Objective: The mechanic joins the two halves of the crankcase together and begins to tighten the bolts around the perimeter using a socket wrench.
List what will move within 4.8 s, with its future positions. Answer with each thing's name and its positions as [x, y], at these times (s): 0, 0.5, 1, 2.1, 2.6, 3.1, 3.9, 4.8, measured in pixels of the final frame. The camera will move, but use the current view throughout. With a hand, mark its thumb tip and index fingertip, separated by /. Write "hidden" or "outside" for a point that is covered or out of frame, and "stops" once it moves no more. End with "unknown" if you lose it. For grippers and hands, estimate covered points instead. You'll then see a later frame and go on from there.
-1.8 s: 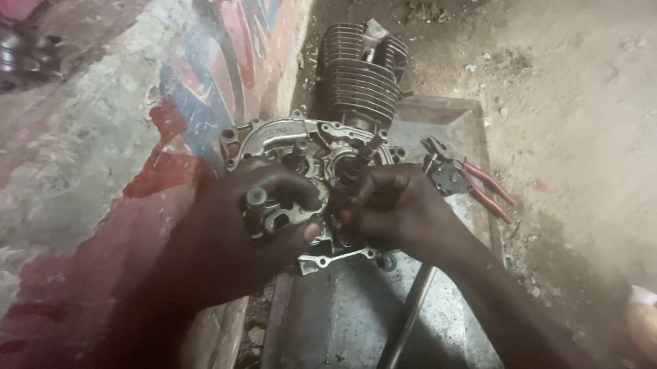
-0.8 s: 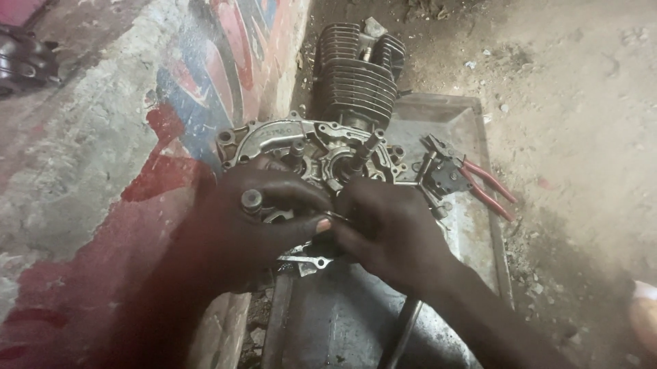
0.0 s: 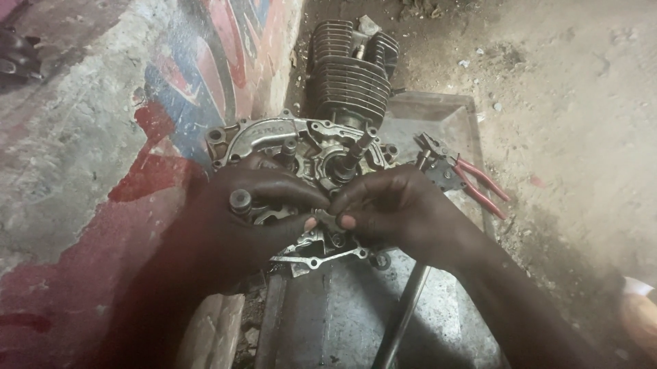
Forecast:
small metal lever arm: [327, 219] [327, 219] [325, 210] [334, 237] [323, 234] [330, 227] [330, 236] [335, 236]
left hand: [311, 219]/[328, 211] [298, 197]/[322, 186] [311, 209]/[324, 198] [300, 203]/[322, 193] [303, 200]/[325, 196] [305, 200]/[325, 197] [289, 185]/[270, 146] [305, 256]/[317, 250]
right hand: [341, 223]/[332, 222] [341, 232]/[329, 233] [329, 220]/[325, 212] [343, 243]/[345, 244] [325, 242]/[324, 242] [340, 234]/[335, 233] [340, 232]/[337, 239] [336, 229]/[332, 233]

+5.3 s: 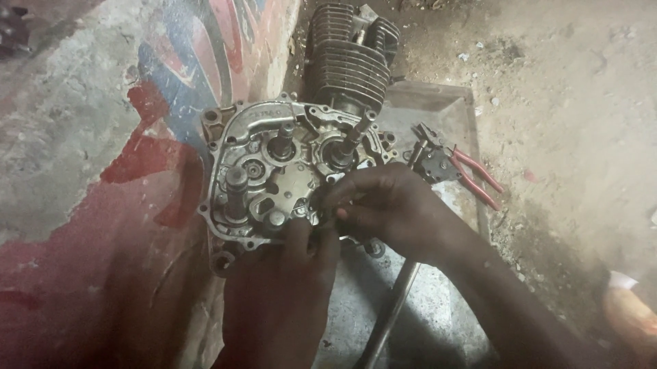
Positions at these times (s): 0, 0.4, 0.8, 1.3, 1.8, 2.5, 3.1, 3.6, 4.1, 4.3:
left hand: [310, 253]/[323, 217] [312, 254]/[322, 237] [322, 246]/[321, 244] [298, 217]/[293, 240] [311, 215]/[305, 222] [314, 224]/[323, 233] [313, 235]/[328, 226] [322, 236]/[332, 225] [319, 231]/[327, 227] [320, 237]/[330, 220]
right hand: [336, 216]/[322, 215] [333, 221]/[337, 222] [331, 233]/[335, 227] [327, 230]/[341, 227] [329, 226]/[344, 227] [328, 222]/[321, 215] [371, 183]/[359, 173] [343, 208]/[339, 198] [380, 203]/[349, 191] [374, 185]/[371, 185]

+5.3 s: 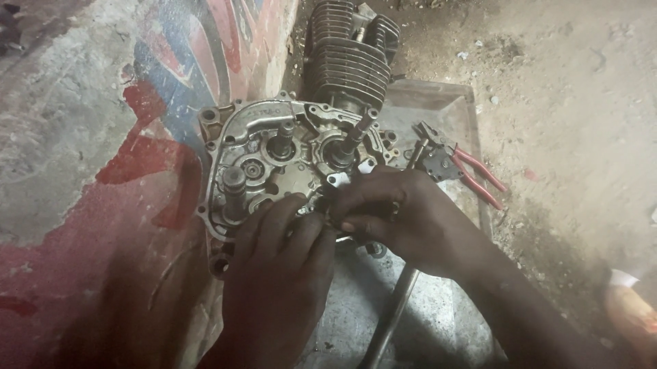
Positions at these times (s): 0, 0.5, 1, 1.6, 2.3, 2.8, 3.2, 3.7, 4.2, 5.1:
left hand: [328, 237]/[330, 233] [296, 265]/[318, 220] [302, 251]/[319, 229] [305, 243]/[318, 237] [306, 243]/[316, 242] [307, 243]/[317, 237] [304, 243]/[318, 232] [304, 232]/[318, 234] [306, 224]/[316, 231] [298, 234]/[316, 226]
right hand: [338, 229]/[325, 220] [345, 232]/[332, 222] [349, 227]/[327, 227] [340, 226]/[319, 223] [338, 235]/[328, 226] [337, 236]/[328, 229] [345, 238]/[332, 229] [344, 240]/[326, 225] [338, 241]/[330, 235] [343, 239]/[329, 226]

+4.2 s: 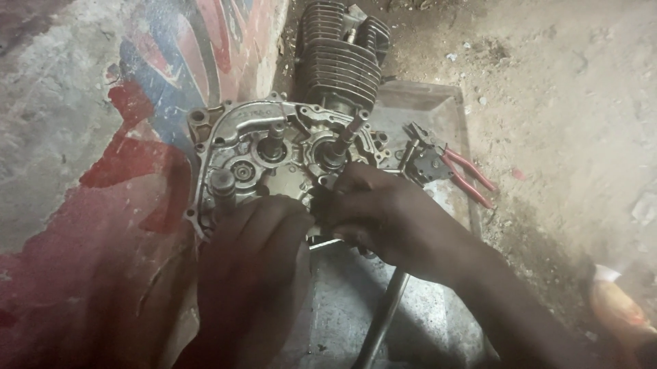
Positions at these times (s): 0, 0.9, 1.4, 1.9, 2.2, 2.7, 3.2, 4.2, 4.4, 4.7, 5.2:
left hand: [296, 223]/[306, 230] [288, 234]/[307, 226] [288, 177]/[260, 215] [296, 209]/[282, 167] [295, 204]/[277, 168] [292, 202]/[276, 163] [292, 201]/[273, 158] stops
right hand: [329, 240]/[320, 234] [333, 238]/[319, 225] [331, 240]/[322, 226] [330, 239]/[321, 233] [325, 236]/[321, 235] [332, 239]/[312, 219] [317, 246]/[325, 231] [321, 243]/[327, 235] [330, 238]/[314, 231] [327, 234]/[321, 236] [331, 237]/[322, 237]

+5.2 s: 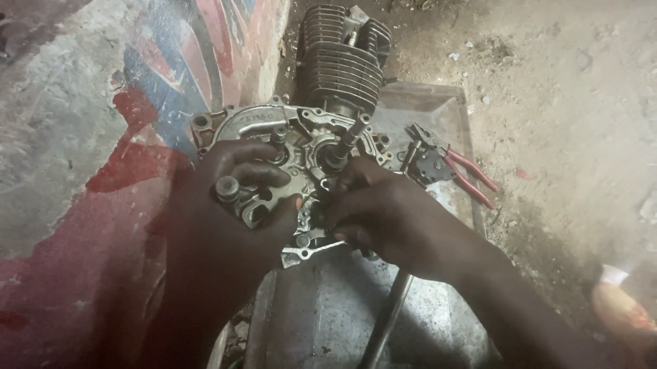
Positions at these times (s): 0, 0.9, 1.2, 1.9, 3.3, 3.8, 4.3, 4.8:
left hand: [291, 200]/[273, 156] [290, 199]/[274, 156] [292, 200]/[274, 154] [293, 202]/[275, 161] [278, 189]/[268, 154] [283, 189]/[281, 159] [282, 195]/[278, 158] [284, 195]/[273, 156]
right hand: [333, 237]/[324, 237] [325, 233]/[316, 235] [322, 242]/[319, 230] [314, 236]/[313, 230] [309, 244]/[292, 249] [325, 244]/[308, 253] [309, 255]/[286, 245] [305, 249]/[300, 235]

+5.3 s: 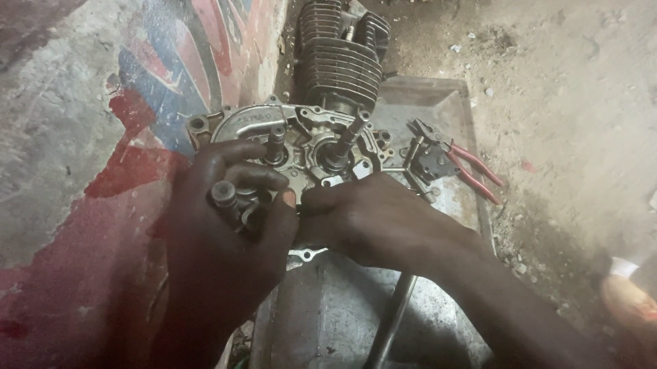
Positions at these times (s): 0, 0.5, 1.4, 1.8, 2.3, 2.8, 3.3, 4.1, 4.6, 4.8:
left hand: [275, 194]/[267, 155] [273, 199]/[265, 155] [272, 200]/[264, 158] [269, 198]/[262, 157] [272, 201]/[263, 158] [271, 201]/[267, 159] [271, 207]/[268, 161] [267, 208]/[264, 159] [259, 217]/[255, 159] [263, 229]/[268, 159]
right hand: [305, 253]/[282, 244] [307, 249]/[294, 242] [309, 223]/[303, 211] [320, 237]/[326, 213] [312, 222]/[320, 217] [320, 218]/[322, 218] [311, 222]/[320, 230] [310, 223]/[311, 217] [319, 222]/[341, 189] [319, 222]/[337, 187]

